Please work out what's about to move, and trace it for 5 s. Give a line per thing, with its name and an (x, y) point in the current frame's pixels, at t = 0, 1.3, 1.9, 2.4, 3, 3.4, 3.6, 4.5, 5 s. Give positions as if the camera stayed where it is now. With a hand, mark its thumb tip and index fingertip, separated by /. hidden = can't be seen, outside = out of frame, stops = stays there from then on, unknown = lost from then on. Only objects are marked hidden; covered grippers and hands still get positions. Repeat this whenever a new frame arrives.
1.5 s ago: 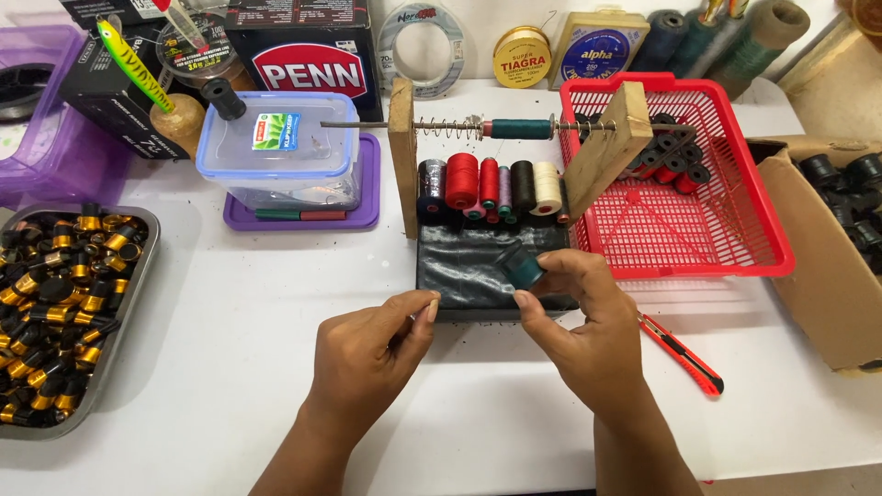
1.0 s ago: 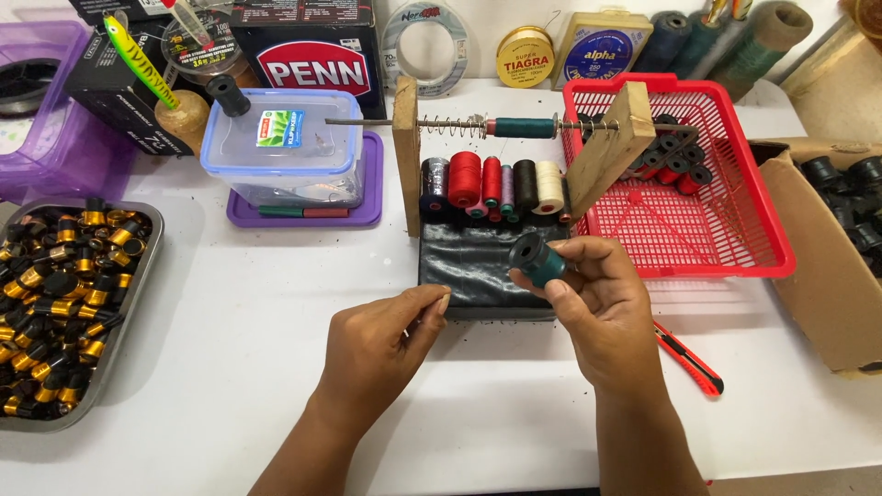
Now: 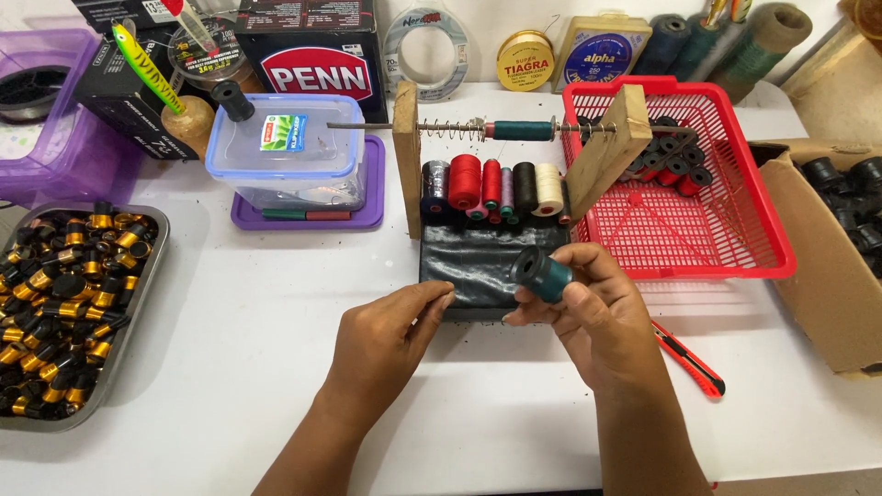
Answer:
black cylindrical cap wrapped in teal thread: (543, 274) (489, 283) (504, 270) (519, 265) (539, 260) (542, 263) (545, 267) (503, 382) (477, 430)
left hand: (446, 305)/(447, 291) (404, 304)/(408, 295) (411, 307)/(412, 300) (421, 307)/(424, 304) (434, 301)/(436, 298) (437, 305)/(440, 293) (438, 306)/(441, 294) (438, 309)/(446, 296) (401, 294)/(411, 302)
right hand: (569, 291)/(557, 265) (493, 316)/(498, 283) (507, 299)/(519, 270) (515, 296)/(539, 263) (533, 290)/(562, 257) (549, 289)/(567, 263) (564, 287)/(566, 263) (535, 382)/(509, 363) (512, 442)/(485, 413)

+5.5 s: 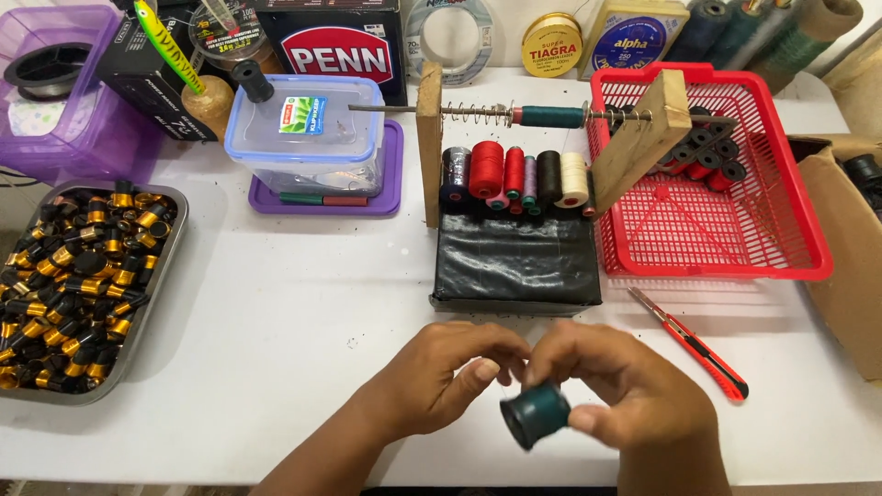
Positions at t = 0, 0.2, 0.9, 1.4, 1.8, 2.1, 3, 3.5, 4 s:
black cylindrical cap wrapped in teal thread: (535, 415) (554, 320) (566, 256) (569, 277) (530, 363) (493, 397) (521, 277) (514, 278) (535, 260)
left hand: (488, 363)/(528, 359) (512, 367)/(512, 349) (488, 330)/(493, 335) (478, 310)/(482, 300) (468, 307)/(482, 288) (445, 289)/(456, 268) (459, 317)/(460, 323) (426, 287)/(432, 290) (446, 301)/(451, 305)
right hand: (570, 411)/(537, 384) (591, 325)/(561, 305) (586, 273)/(588, 249) (597, 288)/(581, 265) (566, 365)/(533, 339) (525, 404)/(501, 379) (528, 305)/(536, 277) (532, 302)/(526, 288) (541, 288)/(545, 267)

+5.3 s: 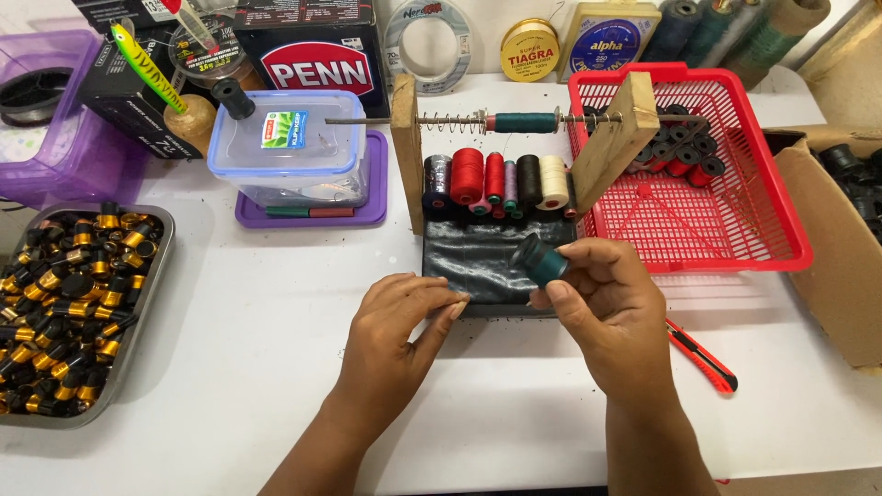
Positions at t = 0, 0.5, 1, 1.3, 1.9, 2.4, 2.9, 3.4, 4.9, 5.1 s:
black cylindrical cap wrapped in teal thread: (540, 260) (513, 356) (478, 395) (475, 316) (494, 282) (517, 272) (524, 285) (526, 300) (495, 284) (495, 284)
left hand: (456, 309)/(461, 300) (455, 311)/(462, 301) (428, 298)/(427, 277) (417, 300)/(422, 289) (430, 314)/(429, 319) (450, 317)/(447, 320) (461, 320)/(461, 316) (458, 324)/(470, 311) (420, 314)/(425, 304) (421, 315)/(427, 303)
right hand: (553, 287)/(565, 258) (547, 362)/(521, 334) (505, 405)/(489, 382) (486, 344)/(487, 317) (499, 312)/(508, 279) (522, 302)/(540, 268) (544, 308)/(547, 276) (553, 320)/(546, 288) (499, 320)/(511, 285) (502, 319)/(512, 284)

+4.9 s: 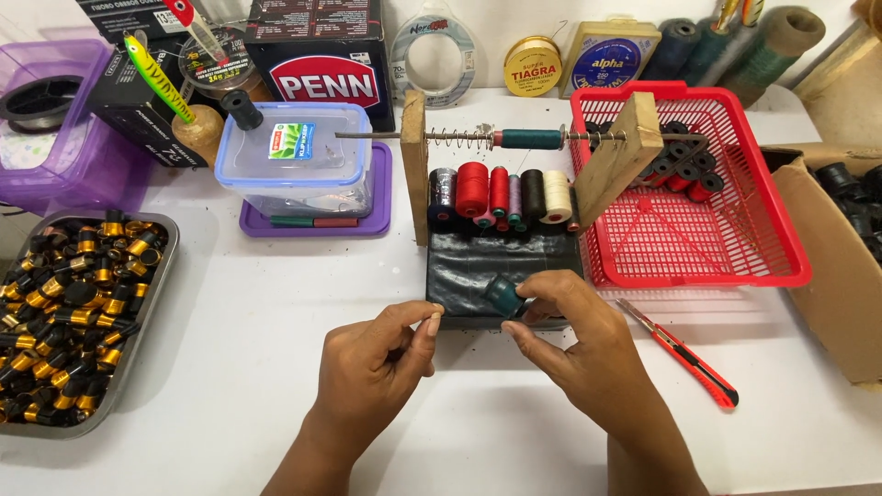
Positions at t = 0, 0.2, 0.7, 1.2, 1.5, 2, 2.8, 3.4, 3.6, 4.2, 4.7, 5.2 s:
black cylindrical cap wrapped in teal thread: (504, 295) (504, 295) (510, 292) (530, 282) (535, 278) (537, 270) (506, 312) (490, 315) (482, 308) (502, 328) stops
left hand: (430, 324)/(436, 314) (432, 325)/(437, 314) (423, 319)/(430, 308) (448, 329)/(454, 318) (457, 330)/(462, 324) (463, 332)/(466, 325) (468, 335)/(467, 318) (468, 336)/(475, 298) (460, 320)/(471, 300) (478, 327)/(493, 320) stops
right hand: (508, 331)/(520, 296) (510, 330)/(521, 296) (515, 324)/(527, 293) (534, 312)/(554, 279) (546, 301)/(555, 271) (541, 301)/(554, 260) (537, 305)/(514, 307) (523, 304)/(498, 309) (481, 352)/(512, 293) (486, 340)/(491, 308) (497, 347)/(501, 311) (490, 348)/(493, 312)

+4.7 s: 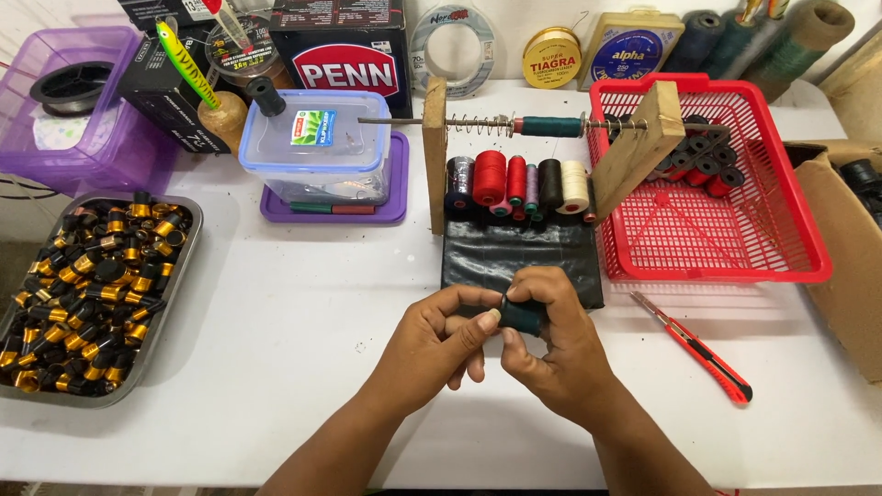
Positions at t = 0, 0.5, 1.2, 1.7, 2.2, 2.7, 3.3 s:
right hand: (508, 334)/(513, 298) (501, 334)/(505, 298) (518, 337)/(515, 310) (521, 335)/(516, 313) (508, 338)/(500, 306) (515, 338)/(506, 308) (518, 338)/(511, 316)

